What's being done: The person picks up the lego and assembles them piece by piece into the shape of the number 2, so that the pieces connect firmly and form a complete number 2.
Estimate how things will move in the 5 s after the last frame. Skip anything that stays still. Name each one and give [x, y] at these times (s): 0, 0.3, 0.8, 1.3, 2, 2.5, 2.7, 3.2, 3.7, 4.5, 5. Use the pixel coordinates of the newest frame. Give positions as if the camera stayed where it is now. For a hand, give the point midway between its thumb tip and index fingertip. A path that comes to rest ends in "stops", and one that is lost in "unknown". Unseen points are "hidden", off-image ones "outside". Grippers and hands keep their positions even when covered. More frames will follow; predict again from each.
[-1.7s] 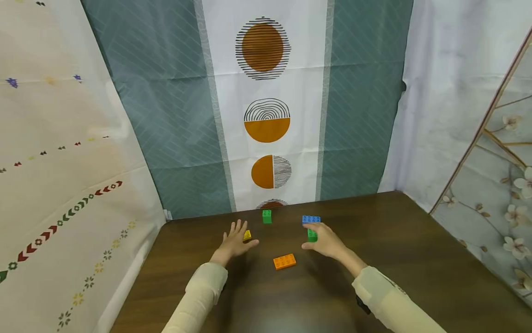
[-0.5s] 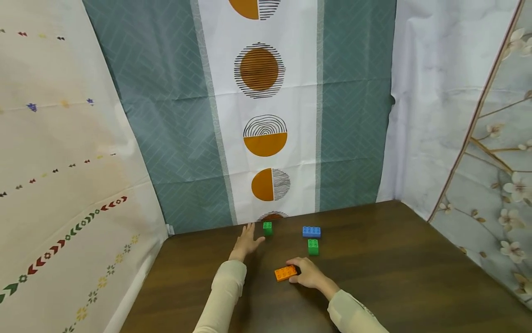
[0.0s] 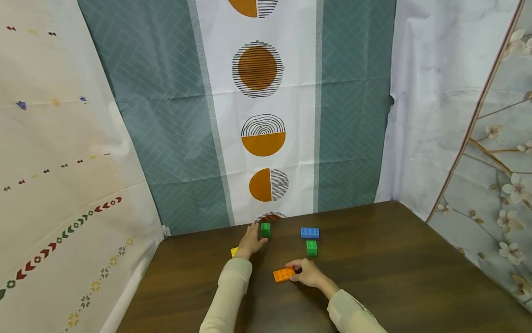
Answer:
green square lego brick: [265, 229] [266, 229] [267, 233] [266, 236] [263, 237] [268, 248] [270, 254] [273, 261] stops
left hand: [259, 232] [265, 231] [263, 235] [264, 236] [261, 237] [268, 248] [270, 254] [272, 261] [277, 262] stops

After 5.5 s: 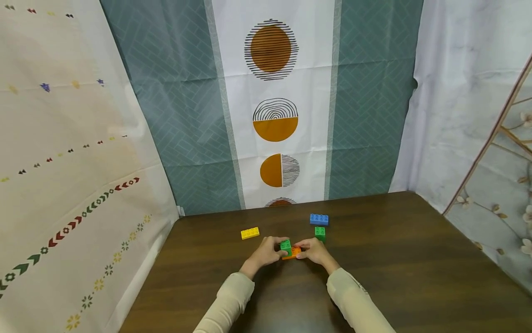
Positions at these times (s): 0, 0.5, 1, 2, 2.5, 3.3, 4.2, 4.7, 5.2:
right hand: [293, 252] [294, 252] [293, 254] [294, 255] [294, 255] [313, 217] [320, 219] stops

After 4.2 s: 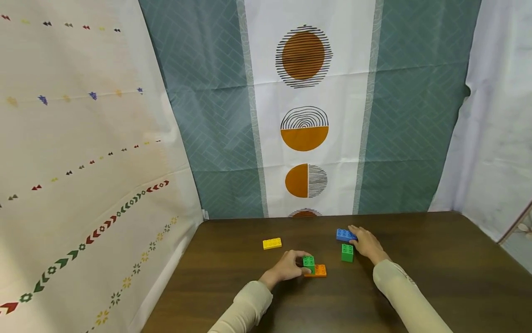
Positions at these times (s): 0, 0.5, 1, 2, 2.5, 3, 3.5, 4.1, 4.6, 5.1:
blue lego brick: [346, 236] [346, 237] [351, 238] [332, 239] [318, 251] [313, 255] stops
right hand: [348, 235] [347, 237] [351, 238] [331, 238] [316, 251] [309, 256] stops

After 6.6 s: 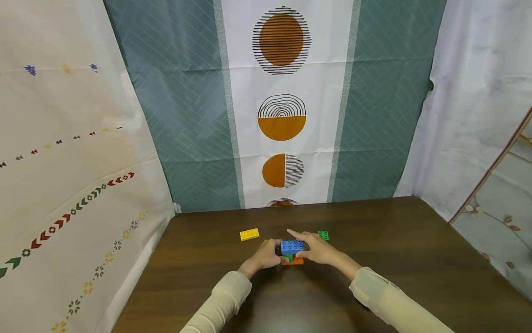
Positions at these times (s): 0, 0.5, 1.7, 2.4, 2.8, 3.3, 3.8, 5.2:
green square lego brick: [323, 236] [323, 236] [315, 240] [304, 236] [299, 239] stops
right hand: [291, 245] [311, 238] [313, 241] [301, 236] [297, 237] stops

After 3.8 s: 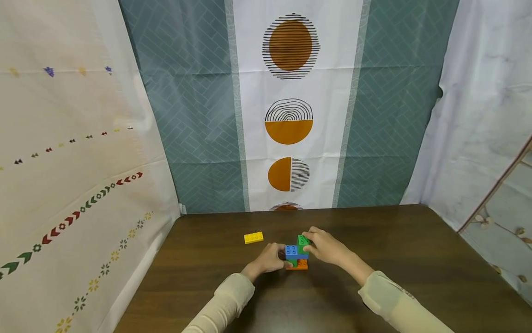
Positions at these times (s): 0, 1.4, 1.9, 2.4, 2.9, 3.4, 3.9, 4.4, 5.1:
flat yellow lego brick: [254, 237] [254, 237] [254, 237] [254, 237] [254, 237] [255, 240] [257, 240] [263, 240] [289, 232]
left hand: [290, 263] [290, 263] [291, 263] [274, 253] [251, 237] [250, 241] [255, 244] [260, 243] [288, 234]

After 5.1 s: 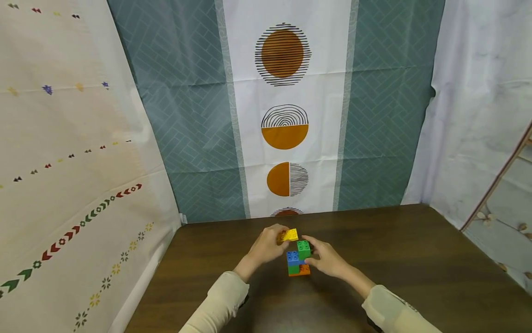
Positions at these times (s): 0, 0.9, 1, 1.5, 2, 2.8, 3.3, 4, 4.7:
flat yellow lego brick: [288, 236] [299, 243] [300, 244] [300, 244] [300, 243] [299, 245] [300, 242] [302, 236] [300, 232]
left hand: [287, 237] [300, 243] [301, 244] [302, 245] [301, 245] [301, 245] [297, 246] [291, 263] [292, 262]

